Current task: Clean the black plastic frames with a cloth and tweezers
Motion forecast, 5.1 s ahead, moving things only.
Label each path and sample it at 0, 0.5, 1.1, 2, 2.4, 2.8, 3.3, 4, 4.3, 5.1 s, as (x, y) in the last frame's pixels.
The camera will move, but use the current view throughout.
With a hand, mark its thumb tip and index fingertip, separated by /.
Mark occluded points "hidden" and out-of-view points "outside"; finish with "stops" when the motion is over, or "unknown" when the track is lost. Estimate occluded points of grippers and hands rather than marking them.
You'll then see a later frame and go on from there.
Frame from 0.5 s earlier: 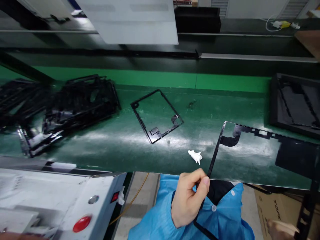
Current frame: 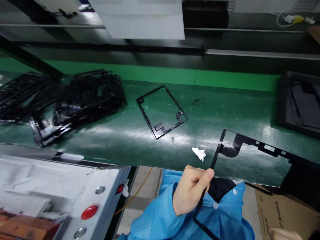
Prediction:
black plastic frame: (260, 193) (204, 155) (206, 158) (219, 156) stops
white cloth: (199, 153) (199, 153) (259, 155) (212, 183) (207, 185) (220, 172) (217, 177) (223, 186) (222, 192) (222, 189)
purple tweezers: hidden hidden (282, 163) (240, 188) (245, 193) (251, 200) (238, 188) (234, 184) (227, 201) hidden
left hand: (211, 168)/(201, 199) (170, 157)/(172, 173) (184, 151)/(184, 159) (194, 165)/(196, 169) (204, 170)/(206, 169) (207, 171)/(210, 174) (208, 179)/(207, 183) (222, 189)/(223, 186) (221, 190)/(220, 195) (216, 176)/(212, 186)

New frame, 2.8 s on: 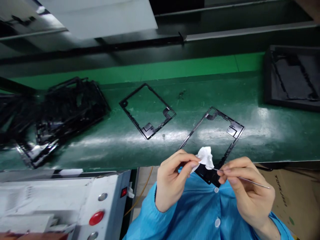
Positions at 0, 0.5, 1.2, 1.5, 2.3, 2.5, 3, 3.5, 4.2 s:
white cloth: (205, 158) (203, 163) (210, 171) (210, 176) (210, 174) (211, 175) (217, 171) (212, 194) (218, 183)
purple tweezers: (240, 178) (228, 170) (225, 167) (219, 184) hidden hidden hidden hidden hidden
left hand: (197, 159)/(200, 162) (198, 166)/(199, 171) (214, 173)/(214, 171) (214, 174)/(214, 179) (207, 163)/(206, 173) (212, 166)/(210, 175) (203, 167)/(211, 170) (215, 175)/(218, 177) (210, 192)/(220, 192)
right hand: (225, 176)/(221, 176) (217, 166)/(215, 154) (218, 171)/(217, 170) (220, 179)/(214, 157) (218, 172)/(207, 162) (217, 175)/(206, 167) (225, 168)/(216, 162) (208, 198)/(212, 184) (215, 178)/(207, 173)

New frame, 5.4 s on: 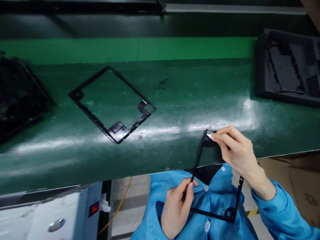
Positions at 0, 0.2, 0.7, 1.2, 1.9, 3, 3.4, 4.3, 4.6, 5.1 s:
black plastic frame: (218, 175) (218, 174) (219, 175) (218, 175) (218, 174) (217, 171) (216, 168) (216, 164) stops
white cloth: (210, 137) (209, 136) (207, 137) (209, 133) (207, 142) (200, 162) (204, 148) (192, 167) (202, 154) (197, 160)
left hand: (192, 183)/(197, 186) (191, 184)/(197, 187) (190, 185)/(192, 179) (190, 185)/(194, 167) (191, 184)/(195, 166) (188, 185)/(190, 169) (187, 179)/(190, 164) (183, 179)/(184, 170) stops
right hand: (218, 138)/(211, 138) (219, 138)/(211, 138) (219, 139)/(210, 138) (218, 133)/(210, 134) (214, 141)/(208, 142) (207, 158)/(201, 158) (210, 147)/(203, 149) (202, 162)/(193, 163) (209, 151)/(200, 153) (204, 157)/(197, 157)

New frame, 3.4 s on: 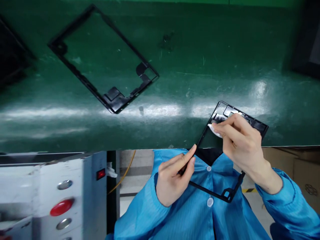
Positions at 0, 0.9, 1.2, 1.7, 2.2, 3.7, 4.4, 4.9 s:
black plastic frame: (225, 152) (224, 148) (224, 148) (224, 147) (225, 147) (226, 144) (226, 142) (227, 141)
white cloth: (214, 129) (199, 147) (211, 135) (205, 142) (202, 142) (203, 149) (206, 144) (206, 144)
left hand: (192, 159)/(197, 144) (188, 159)/(189, 150) (187, 158)/(189, 149) (187, 159)/(189, 150) (187, 157)/(189, 150) (184, 163)/(186, 168) (185, 163)/(179, 182) (187, 163)/(182, 183)
right hand: (221, 129)/(213, 130) (211, 144)/(200, 143) (220, 133)/(209, 134) (213, 138)/(205, 138) (211, 140)/(206, 139) (212, 142)/(202, 143) (214, 139)/(206, 142) (214, 138)/(207, 139)

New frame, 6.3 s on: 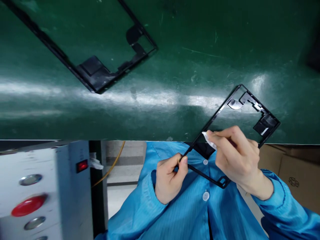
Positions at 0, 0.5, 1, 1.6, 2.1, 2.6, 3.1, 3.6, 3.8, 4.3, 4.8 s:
black plastic frame: (230, 135) (230, 135) (234, 132) (234, 129) (234, 128) (235, 126) (235, 129) (236, 128) (236, 131) (239, 128) (238, 135)
white cloth: (209, 140) (207, 142) (214, 133) (197, 143) (208, 136) (196, 143) (203, 142) (192, 141) (204, 141) (189, 143) (216, 138)
left hand: (185, 158)/(179, 177) (186, 157)/(180, 177) (187, 149)/(181, 169) (189, 143)/(183, 165) (190, 148)/(190, 164) (198, 153)/(200, 166) (197, 152)/(202, 161) (197, 150)/(200, 163) (196, 149)/(201, 160) (198, 149)/(198, 164) (196, 149)/(201, 160)
right hand: (216, 135)/(210, 138) (215, 136)/(209, 138) (223, 125)/(215, 129) (205, 141)/(198, 140) (217, 127)/(210, 131) (206, 140)/(198, 140) (209, 135)/(203, 138) (203, 141)/(197, 142) (211, 133)/(204, 135) (201, 142)/(195, 144) (224, 128)/(215, 131)

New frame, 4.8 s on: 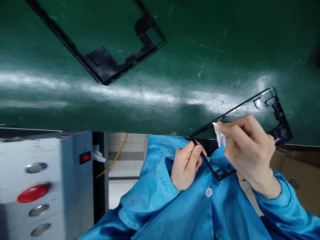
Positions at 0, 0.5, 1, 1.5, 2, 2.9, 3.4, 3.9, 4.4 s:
white cloth: (219, 135) (209, 139) (215, 136) (198, 137) (195, 139) (194, 138) (198, 133) (204, 145) (204, 159)
left hand: (200, 145)/(204, 157) (201, 145)/(203, 158) (200, 145)/(204, 157) (202, 145)/(199, 162) (201, 145)/(200, 161) (198, 142)/(197, 157) (197, 145)/(205, 160) (196, 142)/(200, 161) (194, 137)/(197, 158)
right hand: (228, 125)/(219, 128) (218, 132)/(209, 135) (222, 129)/(214, 132) (208, 137)/(203, 140) (204, 139)/(200, 140) (207, 136)/(201, 142) (206, 120)/(197, 128) (222, 140)/(205, 145) (216, 167)/(210, 177)

